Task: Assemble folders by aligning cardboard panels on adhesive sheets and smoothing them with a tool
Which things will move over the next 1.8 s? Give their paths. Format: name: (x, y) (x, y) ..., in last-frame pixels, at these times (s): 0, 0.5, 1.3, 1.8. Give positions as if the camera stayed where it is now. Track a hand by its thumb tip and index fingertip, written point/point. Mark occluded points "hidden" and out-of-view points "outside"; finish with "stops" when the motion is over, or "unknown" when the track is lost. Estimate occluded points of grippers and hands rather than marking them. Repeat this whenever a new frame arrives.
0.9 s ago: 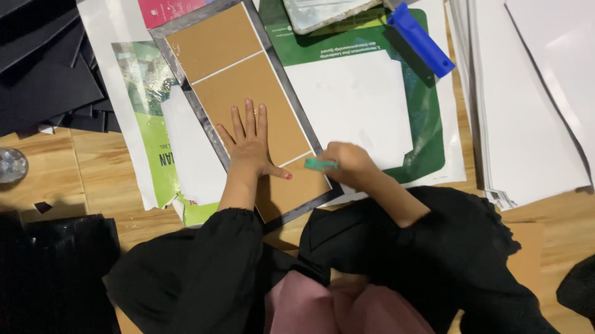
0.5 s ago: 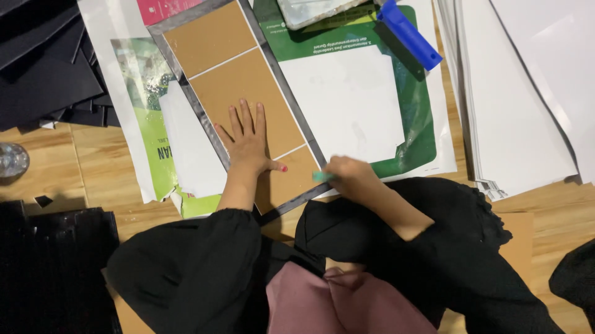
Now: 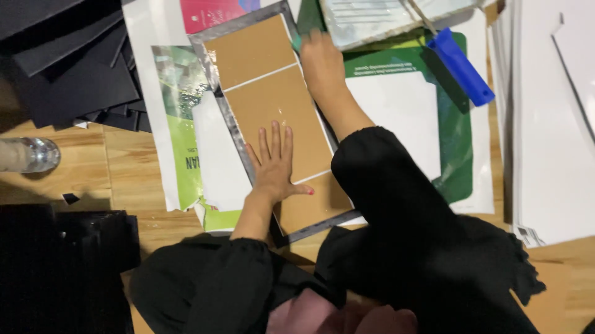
small green smoothing tool: (298, 42) (308, 109) (370, 190) (422, 173)
left hand: (314, 192)/(287, 129) (312, 194)/(288, 130) (296, 193)/(258, 178) (251, 179)/(236, 175)
right hand: (316, 54)/(308, 48) (319, 118)/(316, 110) (366, 203)/(375, 190) (395, 189)/(400, 178)

